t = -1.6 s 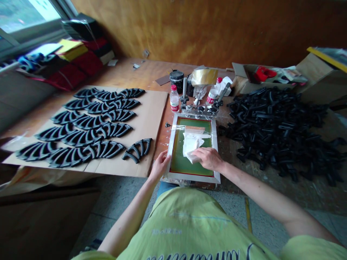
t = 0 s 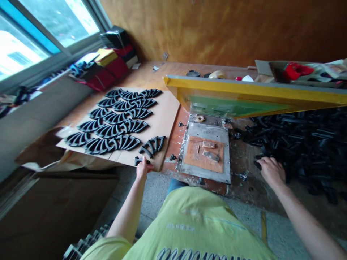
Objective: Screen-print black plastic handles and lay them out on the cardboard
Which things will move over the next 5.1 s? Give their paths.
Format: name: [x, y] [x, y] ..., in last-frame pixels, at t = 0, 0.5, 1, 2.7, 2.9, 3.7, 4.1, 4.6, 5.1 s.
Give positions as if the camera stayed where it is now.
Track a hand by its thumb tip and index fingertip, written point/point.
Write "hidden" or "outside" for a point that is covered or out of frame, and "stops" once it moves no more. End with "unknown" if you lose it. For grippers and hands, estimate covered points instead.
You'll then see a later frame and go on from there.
hinged screen-printing frame with green mesh: [249, 99] [249, 99] [249, 99] [249, 99] [249, 99] [210, 148] [206, 150] stops
ink-covered wooden squeegee: hidden hidden hidden [218, 100] [218, 100] [218, 100] [205, 132] [203, 144] [204, 150]
black plastic handle: [146, 151] [146, 151] [146, 148] [159, 95] hidden hidden hidden hidden hidden
black plastic handle: [152, 146] [152, 146] [152, 144] [164, 93] hidden hidden hidden hidden hidden
black plastic handle: [157, 144] [157, 144] [157, 142] [168, 92] hidden hidden hidden hidden hidden
black plastic handle: [162, 142] [162, 142] [162, 141] [175, 95] stops
black plastic handle: [141, 160] [142, 153] [139, 156] [155, 96] hidden hidden hidden hidden hidden
black plastic handle: [259, 162] [253, 154] [210, 145] hidden [201, 147] hidden hidden hidden hidden
left hand: [146, 156]/[150, 161] [151, 154]/[146, 154] [162, 146]/[156, 146] [175, 104]/[173, 100] [180, 106]/[181, 107] [179, 133]/[183, 134] [183, 148]/[183, 141] stops
right hand: [263, 165]/[255, 163] [252, 159]/[252, 156] [213, 147]/[209, 142] unknown

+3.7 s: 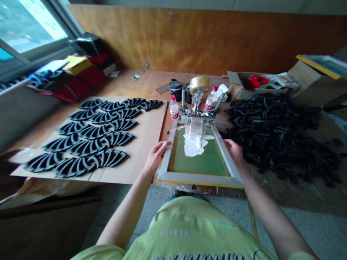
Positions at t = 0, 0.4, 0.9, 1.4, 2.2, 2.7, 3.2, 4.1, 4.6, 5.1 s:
hinged screen-printing frame with green mesh: [197, 153] [194, 155] [194, 155] [193, 154] [211, 108] [196, 111] [196, 111] [197, 153] [193, 154] [193, 153]
ink-covered wooden squeegee: [196, 129] [192, 139] [192, 150] [192, 156] hidden hidden hidden [196, 128] [191, 151] [189, 161]
black plastic handle: hidden hidden hidden hidden [194, 154] [178, 153] [146, 148] stops
left hand: [167, 143]/[171, 143] [172, 156]/[172, 149] [173, 156]/[172, 150] [173, 156]/[172, 151] [160, 111]/[168, 115] [180, 154]/[181, 159] [150, 150]/[146, 153] [166, 145]/[171, 146] [173, 160]/[171, 153] [173, 160]/[171, 154]
right hand: [221, 140]/[218, 135] [194, 144]/[194, 140] [195, 154]/[194, 154] [197, 158]/[194, 159] [203, 153]/[207, 152] [200, 159]/[198, 158] [239, 157]/[240, 154] unknown

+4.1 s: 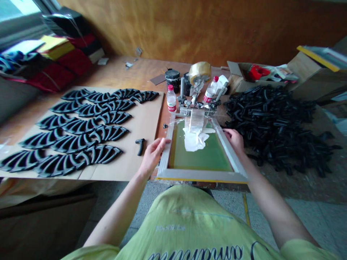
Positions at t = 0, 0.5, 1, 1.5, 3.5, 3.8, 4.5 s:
hinged screen-printing frame with green mesh: [198, 147] [193, 148] [193, 147] [203, 138] [220, 97] [200, 146] [193, 148]
ink-covered wooden squeegee: [197, 119] [193, 145] [191, 155] [199, 116] [199, 116] [199, 116] [199, 152]
left hand: [165, 139]/[170, 140] [172, 155]/[169, 147] [172, 155]/[169, 148] [160, 128]/[168, 129] [152, 98]/[166, 99] [163, 137]/[170, 136] [173, 153]/[168, 145]

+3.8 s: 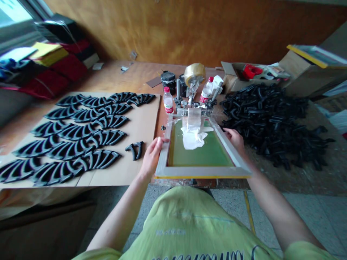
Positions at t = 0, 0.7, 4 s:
hinged screen-printing frame with green mesh: [198, 146] [192, 149] [225, 99]
ink-covered wooden squeegee: [194, 119] [196, 151] hidden
left hand: [161, 139]/[168, 137] [172, 154]/[167, 146] unknown

